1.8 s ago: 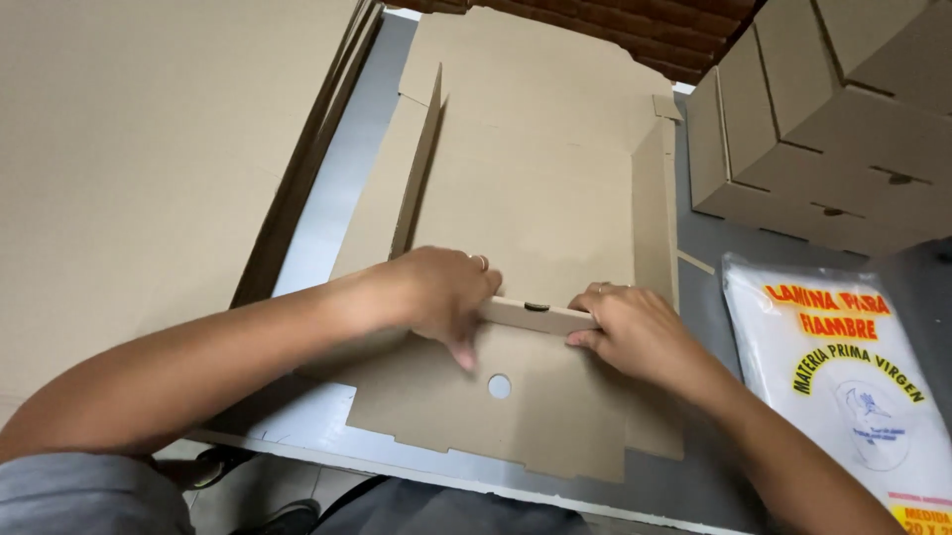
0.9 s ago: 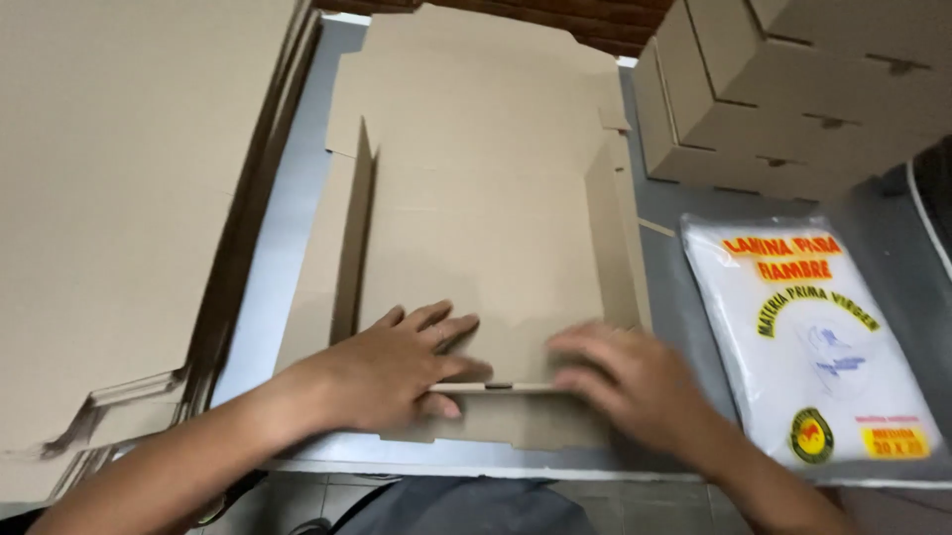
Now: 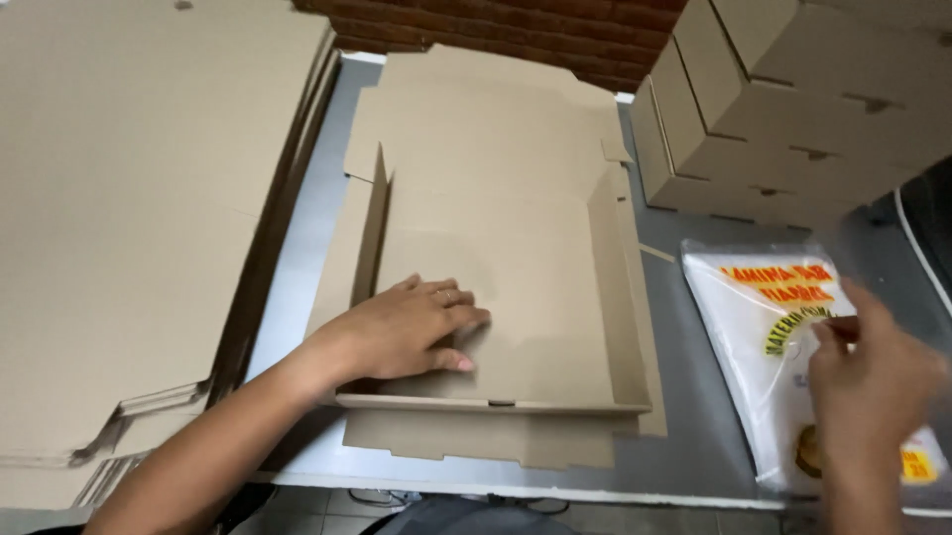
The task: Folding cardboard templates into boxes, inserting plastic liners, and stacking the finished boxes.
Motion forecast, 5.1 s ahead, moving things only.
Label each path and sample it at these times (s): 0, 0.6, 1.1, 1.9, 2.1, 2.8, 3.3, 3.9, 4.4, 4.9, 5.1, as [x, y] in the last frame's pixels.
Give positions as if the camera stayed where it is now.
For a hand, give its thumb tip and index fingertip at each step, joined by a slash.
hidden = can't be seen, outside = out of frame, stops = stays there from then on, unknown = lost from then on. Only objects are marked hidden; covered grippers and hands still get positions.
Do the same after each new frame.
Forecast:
brown cardboard box: [494, 260] [502, 265] [502, 265] [502, 265] [502, 265] [502, 265] [501, 253] [503, 257] [503, 229] stops
clear plastic liner sheet: [796, 320] [612, 266] [537, 271] [533, 321] [514, 311] [495, 303] [483, 306] stops
left hand: [469, 363]/[486, 314] [524, 315]/[472, 167] [461, 239]/[470, 176] [488, 317]/[500, 306] [475, 324]/[479, 304] [448, 391]/[474, 291] [407, 213]/[383, 199] [387, 175]/[381, 165] [296, 179]/[376, 185] [332, 186]/[362, 164] [378, 181]/[376, 132]
right hand: [816, 327]/[845, 274] [576, 241]/[569, 207] [591, 250]/[573, 222] [602, 324]/[577, 244] [580, 337]/[577, 244] [556, 347]/[577, 270] [608, 220]/[608, 211] [614, 204]/[612, 196] [689, 199]/[644, 198] [716, 186]/[677, 169] [686, 206]/[670, 182]

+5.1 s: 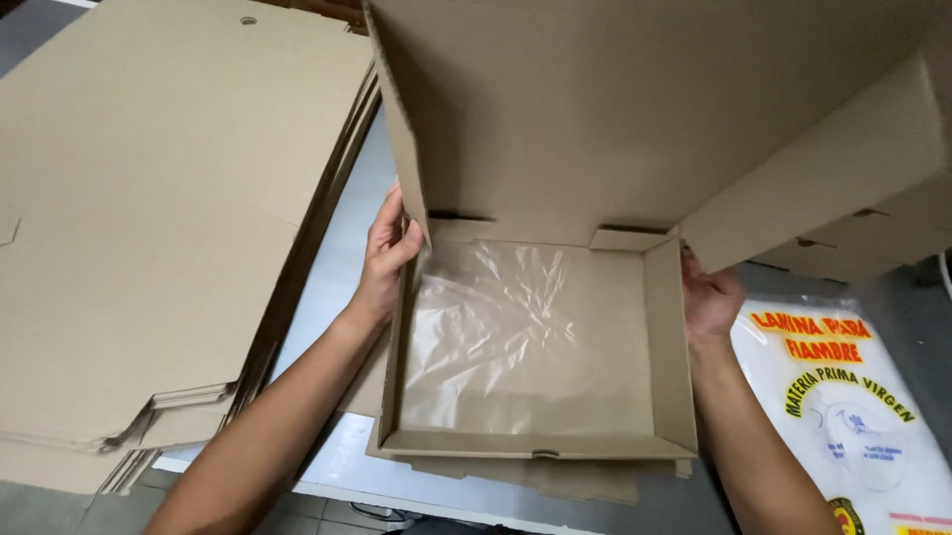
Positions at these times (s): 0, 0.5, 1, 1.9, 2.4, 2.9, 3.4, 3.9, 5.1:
brown cardboard box: [538, 275] [542, 333] [544, 345] [547, 317] [544, 301] stops
left hand: [418, 214]/[419, 166] [409, 233]/[422, 248] [387, 302]/[399, 248] [440, 387]/[417, 290] [439, 384]/[401, 283] [432, 355]/[421, 296] [487, 408]/[517, 376] [493, 396]/[518, 366] [430, 353]/[401, 277]
right hand: [718, 258]/[704, 233] [658, 266]/[656, 267] [791, 333]/[696, 294] [627, 438]/[667, 337] [599, 433]/[657, 346] [632, 395]/[649, 350] [586, 421]/[560, 395] [562, 403]/[538, 378] [653, 365]/[689, 298]

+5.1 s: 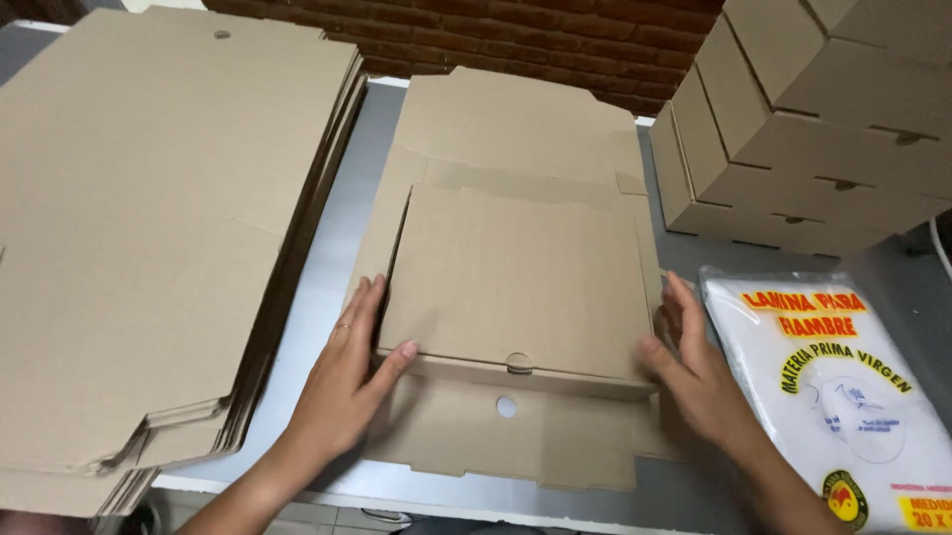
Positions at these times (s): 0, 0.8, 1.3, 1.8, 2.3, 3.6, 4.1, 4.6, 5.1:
brown cardboard box: [521, 287] [507, 289] [498, 288] [483, 284] [490, 288] [523, 277] [700, 213] [760, 182] [770, 178]
thin cardboard strip: [677, 278] [669, 283] [684, 211] hidden hidden hidden hidden hidden hidden
small square cardboard scrap: [631, 183] [631, 183] [631, 183] [620, 180] hidden [375, 150] stops
left hand: [413, 347]/[380, 274] [428, 356]/[421, 311] [437, 368]/[424, 319] [439, 367]/[424, 316] [474, 345]/[469, 295] [442, 315]/[401, 252] [606, 270]/[593, 201] [670, 227]/[688, 187] [673, 262]/[682, 194]
right hand: [637, 345]/[671, 276] [671, 295]/[684, 292] [659, 248]/[677, 239] [626, 192]/[629, 184] [584, 238]/[595, 211] [610, 365]/[619, 296] [759, 285]/[781, 233] [796, 259]/[816, 220] [800, 249]/[821, 209]

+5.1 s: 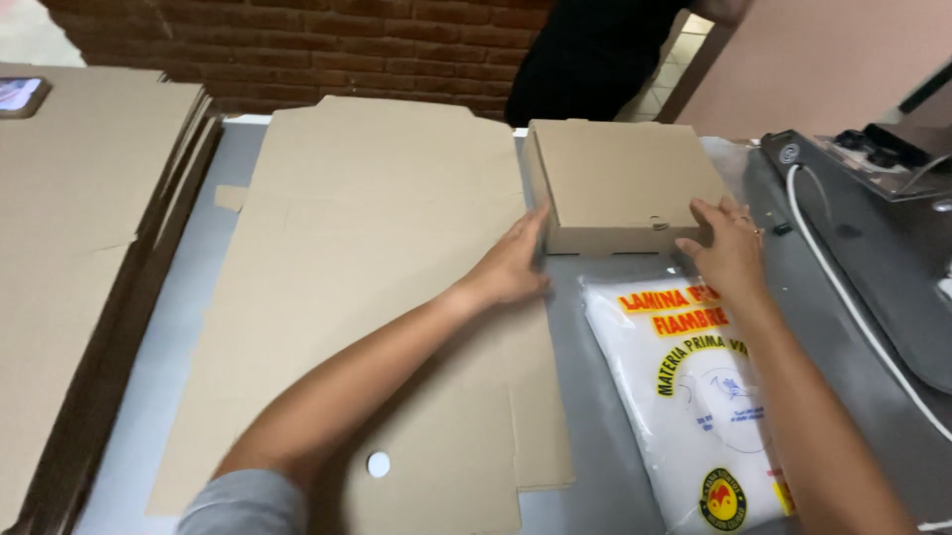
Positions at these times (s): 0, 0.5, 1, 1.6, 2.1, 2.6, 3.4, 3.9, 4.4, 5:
brown cardboard box: [379, 297] [398, 303] [403, 318] [405, 326] [389, 340] [390, 337] [395, 325] [393, 327] [383, 321] [375, 322]
left hand: [544, 280]/[545, 210] [270, 383]/[213, 321] [207, 374]/[159, 313] [276, 342]/[254, 287] [156, 456]/[231, 378] [204, 475]/[232, 490] [298, 426]/[286, 413] [307, 418]/[309, 400] outside/[319, 446] outside/[328, 478]
right hand: [677, 244]/[689, 204] [522, 372]/[535, 314] [550, 335]/[566, 289] [482, 357]/[525, 305] [558, 379]/[511, 362] [575, 440]/[516, 442] [512, 457]/[508, 459] [459, 407]/[466, 398] outside/[397, 428] outside/[398, 492]

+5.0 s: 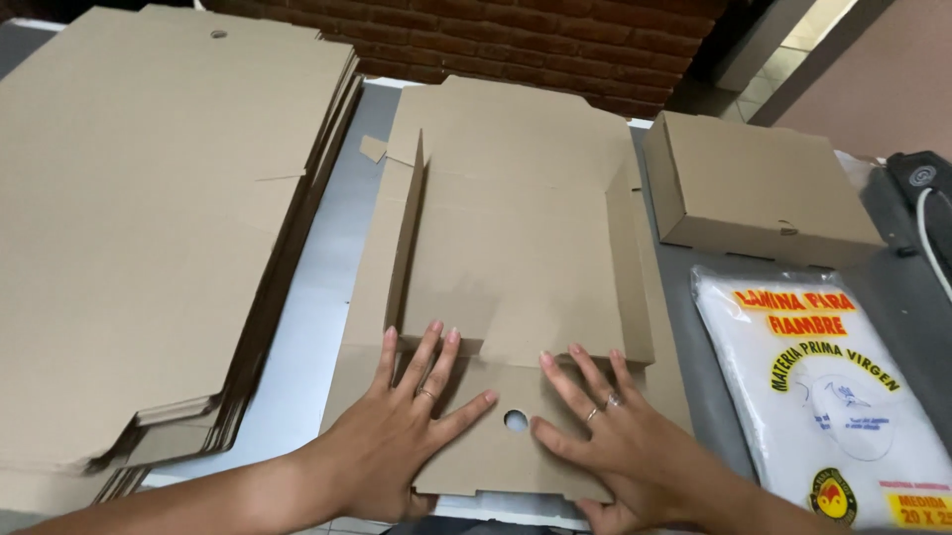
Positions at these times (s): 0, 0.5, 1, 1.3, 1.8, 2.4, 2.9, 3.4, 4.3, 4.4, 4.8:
brown cardboard box: [516, 275] [516, 251] [516, 242] [510, 239] [506, 284] [504, 297] [500, 299] [507, 295] stops
clear plastic liner sheet: hidden hidden hidden hidden hidden [813, 374] [808, 365] [764, 286] [556, 303] [542, 320] [537, 314]
left hand: [437, 516]/[498, 394] [445, 310]/[489, 286] [463, 325]/[479, 282] [463, 363]/[471, 336] [451, 441]/[456, 430] [448, 467]/[465, 441] [469, 420]/[478, 373] [501, 370]/[523, 290] [492, 297]/[480, 248] [507, 311]/[514, 217] [519, 304]/[527, 279]
right hand: [569, 509]/[533, 426] [603, 340]/[552, 302] [560, 384]/[563, 331] [558, 371]/[559, 347] [616, 412]/[603, 391] [817, 369]/[820, 365] [798, 372]/[845, 351] [814, 319]/[866, 311] [651, 271]/[572, 344] [622, 296]/[570, 321] [600, 310]/[592, 267]

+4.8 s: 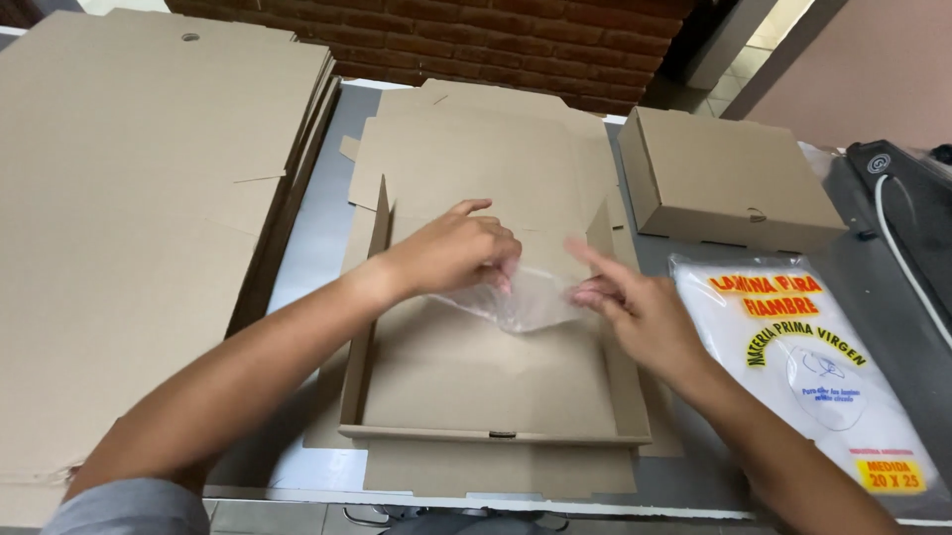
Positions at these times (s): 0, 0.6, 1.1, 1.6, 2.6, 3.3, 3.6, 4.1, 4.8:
brown cardboard box: [491, 290] [491, 290] [491, 290] [496, 279] [500, 296] [511, 343] [505, 320] [501, 300] [498, 314]
clear plastic liner sheet: [518, 300] [508, 329] [490, 339] [499, 341] [499, 341] [499, 341] [499, 341] [499, 341] hidden
left hand: [501, 294]/[508, 269] [472, 407]/[519, 382] [481, 391]/[509, 357] [398, 251]/[382, 238] [298, 218]/[368, 215] [382, 238]/[399, 254] [390, 191]/[402, 212] [315, 365]/[351, 293] [417, 420]/[365, 302]
right hand: [579, 296]/[570, 254] [570, 358]/[555, 332] [558, 396]/[515, 311] [598, 267]/[600, 258] [661, 241]/[626, 221] [628, 259]/[601, 260] [611, 238]/[605, 222] [769, 361]/[661, 296] [578, 431]/[612, 345]

